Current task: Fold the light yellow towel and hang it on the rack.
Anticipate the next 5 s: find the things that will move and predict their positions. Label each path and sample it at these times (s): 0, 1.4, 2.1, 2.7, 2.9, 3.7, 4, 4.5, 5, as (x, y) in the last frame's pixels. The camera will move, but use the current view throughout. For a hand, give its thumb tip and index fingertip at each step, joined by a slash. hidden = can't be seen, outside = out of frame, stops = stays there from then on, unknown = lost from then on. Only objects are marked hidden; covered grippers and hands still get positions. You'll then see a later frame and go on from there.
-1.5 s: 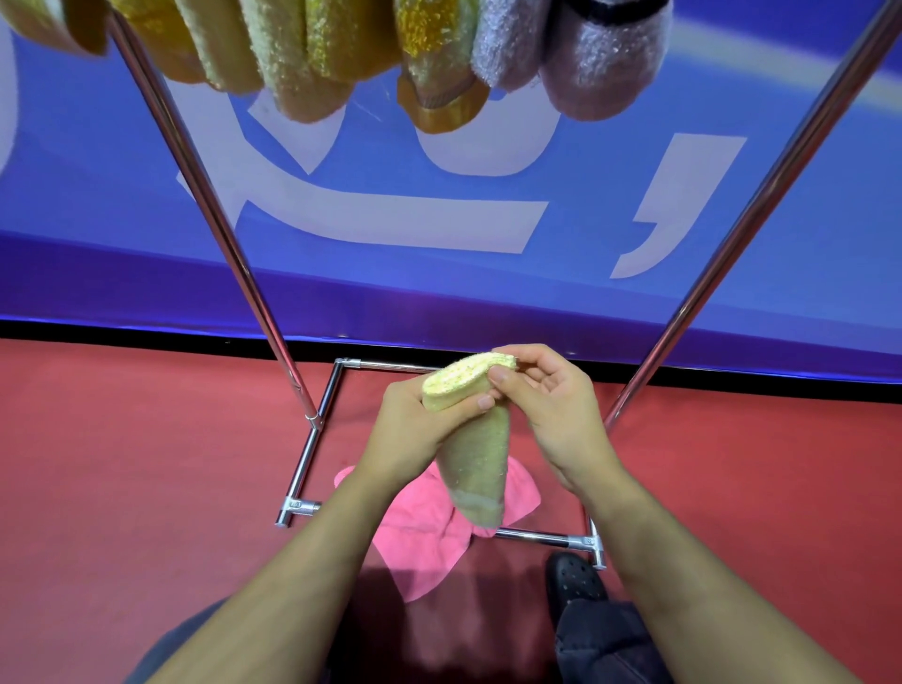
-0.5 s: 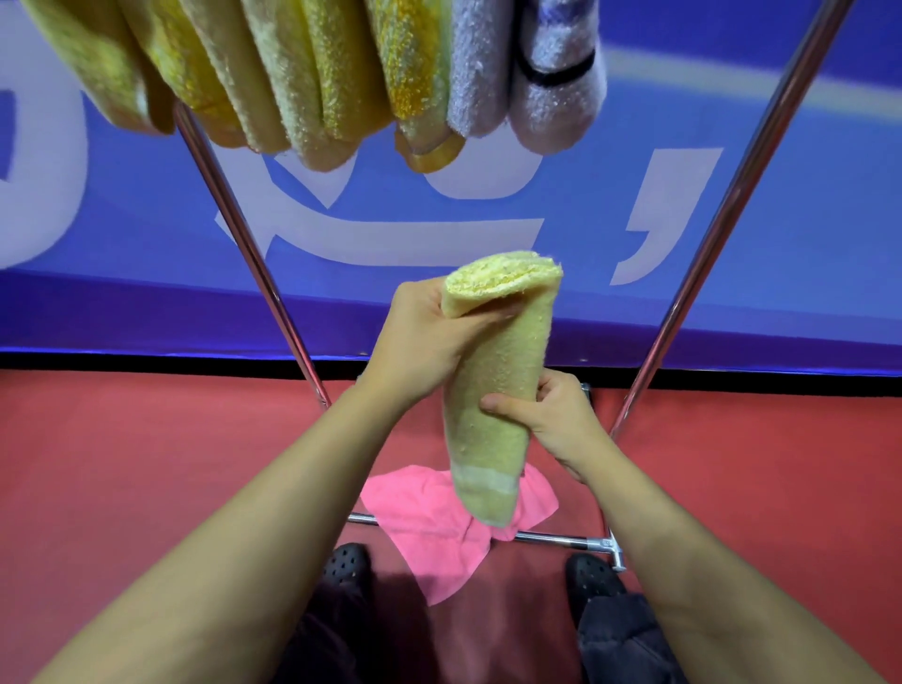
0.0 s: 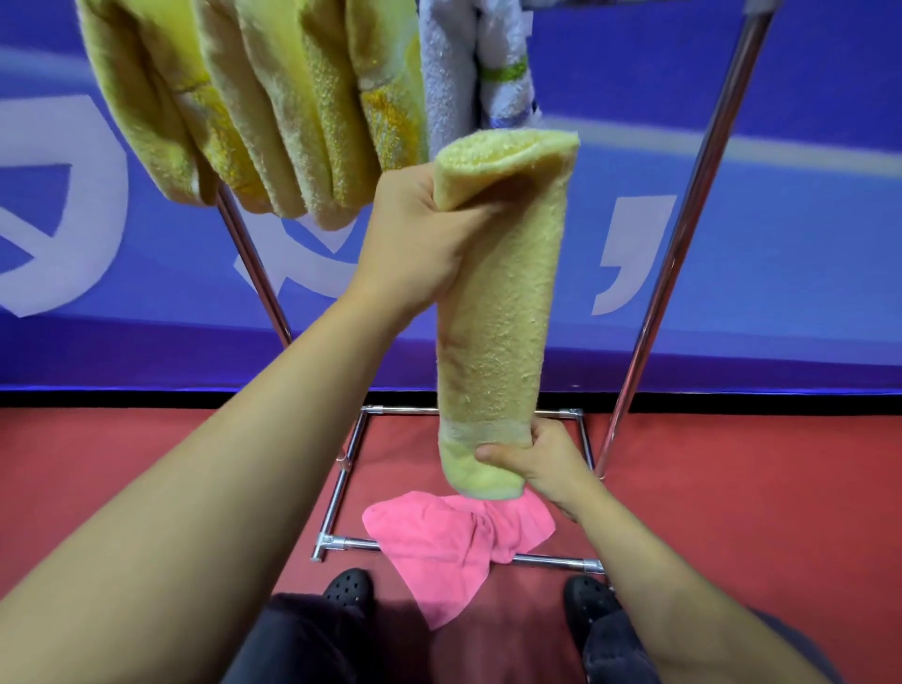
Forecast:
light yellow towel: (496, 313) (494, 483) (490, 463) (473, 461) (478, 486) (496, 468) (487, 460) (475, 436) (480, 425)
left hand: (511, 198)/(509, 169) (469, 415)/(457, 412) (495, 433)/(504, 434) (482, 439)/(486, 429) (493, 461)/(500, 454) (504, 483)/(508, 457) (494, 454)/(490, 443) (476, 456)/(483, 412) (464, 407)/(473, 424)
right hand: (480, 457)/(483, 434) (483, 432)/(474, 412) (496, 405)/(490, 364) (500, 397)/(508, 376) (482, 430)/(478, 419) (506, 398)/(503, 397) (501, 399)/(513, 380) (474, 421)/(467, 421) (489, 408)/(480, 408)

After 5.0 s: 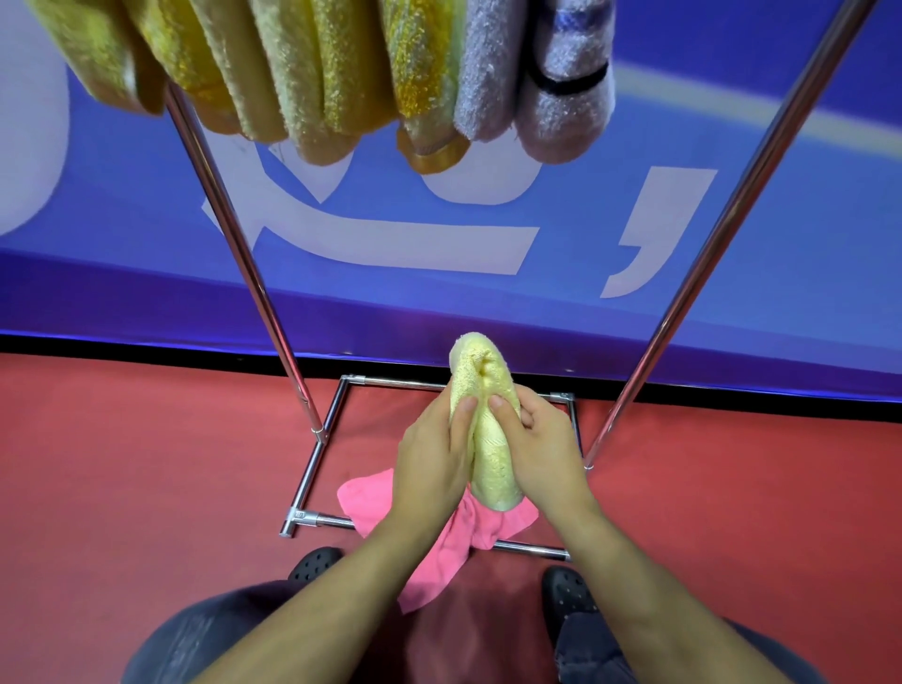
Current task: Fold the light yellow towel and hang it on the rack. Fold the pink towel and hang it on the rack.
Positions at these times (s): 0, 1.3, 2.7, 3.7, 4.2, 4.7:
light yellow towel: (483, 419) outside hidden hidden hidden outside
pink towel: (447, 536) (447, 536) (447, 536) (433, 499) (455, 469) (602, 576)
left hand: (467, 397)/(476, 417) outside (453, 454)/(440, 432) (396, 528)/(400, 550) (429, 440)/(439, 446) (534, 326)/(507, 326)
right hand: (494, 399)/(484, 399) outside (485, 479)/(486, 450) (453, 541)/(458, 527) (470, 521)/(476, 515) (496, 459)/(544, 354)

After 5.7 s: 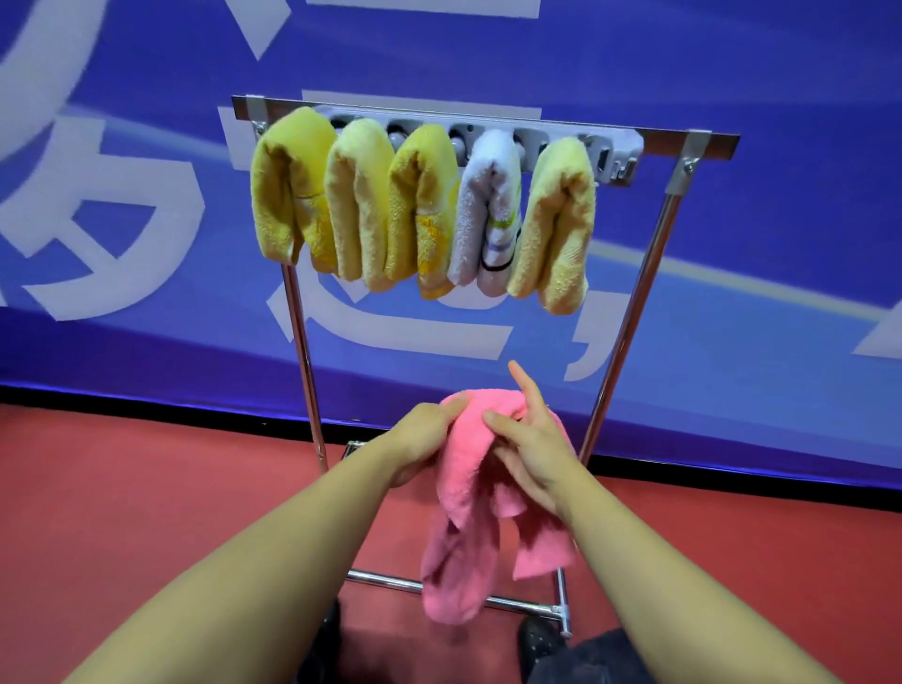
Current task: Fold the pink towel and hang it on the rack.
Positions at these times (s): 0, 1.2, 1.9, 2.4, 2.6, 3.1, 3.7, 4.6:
pink towel: (482, 496) (475, 456) (476, 455) (445, 501) (446, 508) (454, 452) (455, 470) (457, 457)
left hand: (468, 393)/(479, 428) (384, 363)/(385, 359) (379, 372)/(384, 364) (387, 437)/(392, 428) (379, 458)/(376, 444) (379, 425)/(378, 429) (392, 413)/(392, 400) (378, 415)/(374, 418)
right hand: (481, 423)/(498, 367) (569, 403)/(563, 389) (563, 401)/(569, 393) (535, 452)/(538, 440) (539, 473)/(542, 457) (537, 438)/(541, 440) (553, 422)/(555, 414) (555, 433)/(557, 436)

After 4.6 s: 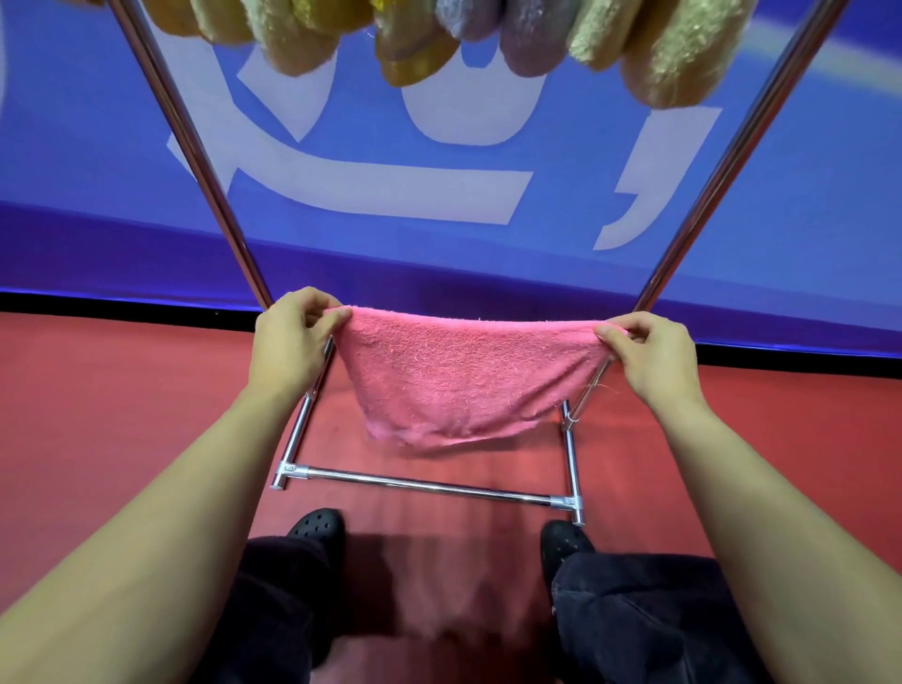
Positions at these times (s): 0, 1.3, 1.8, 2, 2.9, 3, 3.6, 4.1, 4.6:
pink towel: (465, 374) (463, 399) (457, 393) (450, 394) (484, 361) (490, 363) (485, 359) (468, 339) (477, 367)
left hand: (345, 311)/(340, 315) (419, 304)/(419, 310) (455, 311)/(461, 310) (457, 309)/(459, 307) (438, 328)/(433, 294) (446, 342)/(439, 309) (440, 352)/(433, 333) (417, 290)/(417, 287) (434, 333)/(448, 299)
right hand: (601, 326)/(602, 330) (527, 311)/(525, 311) (474, 309)/(469, 308) (468, 309)/(464, 309) (518, 287)/(510, 292) (524, 282)/(516, 287) (552, 267)/(544, 271) (568, 270)/(559, 271) (562, 282)/(553, 284)

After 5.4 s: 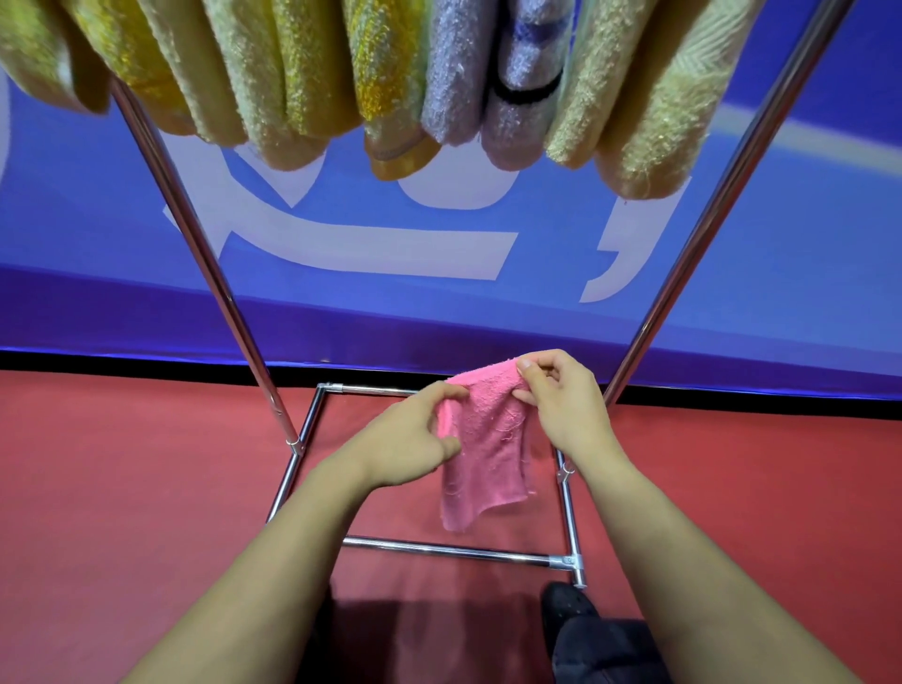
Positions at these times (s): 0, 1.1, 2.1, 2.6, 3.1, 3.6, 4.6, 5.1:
pink towel: (486, 437) (441, 464) (465, 446) (447, 433) (455, 425) (442, 406) (441, 438) (460, 465)
left hand: (450, 443)/(471, 396) (435, 416)/(441, 398) (453, 393)/(428, 370) (467, 377)/(466, 349) (475, 367)/(479, 339) (454, 311)/(452, 294) (417, 326)/(415, 327) (432, 370)/(424, 355)
right hand: (524, 360)/(518, 365) (451, 423)/(444, 414) (487, 375)/(487, 364) (477, 359)/(477, 339) (443, 427)/(449, 401) (432, 507)/(439, 489) (452, 471)/(459, 383) (470, 419)/(461, 344)

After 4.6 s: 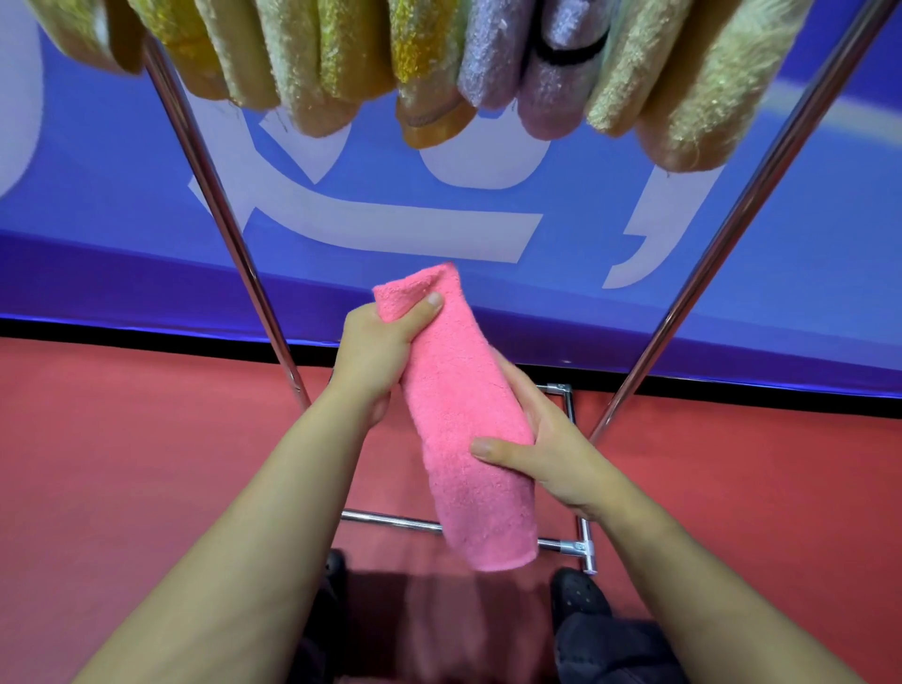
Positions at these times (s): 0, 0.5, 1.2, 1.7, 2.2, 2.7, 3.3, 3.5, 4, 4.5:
pink towel: (462, 416) (482, 442) (521, 434) (496, 441) (535, 432) (511, 428) (502, 375) (501, 379) (787, 251) hidden
left hand: (441, 303)/(439, 305) (454, 349)/(445, 334) (549, 414)/(537, 387) (521, 410)/(517, 401) (538, 472)/(542, 427) (523, 422)/(520, 405) (503, 383)/(516, 348) (489, 347)/(509, 371) (722, 206)/(702, 261) unknown
right hand: (472, 449)/(481, 363) (494, 397)/(486, 321) (536, 359)/(537, 298) (521, 363)/(528, 326) (552, 344)/(551, 348) (538, 349)/(549, 328) (508, 364)/(495, 360) (514, 359)/(501, 373) (876, 221)/(860, 177) unknown

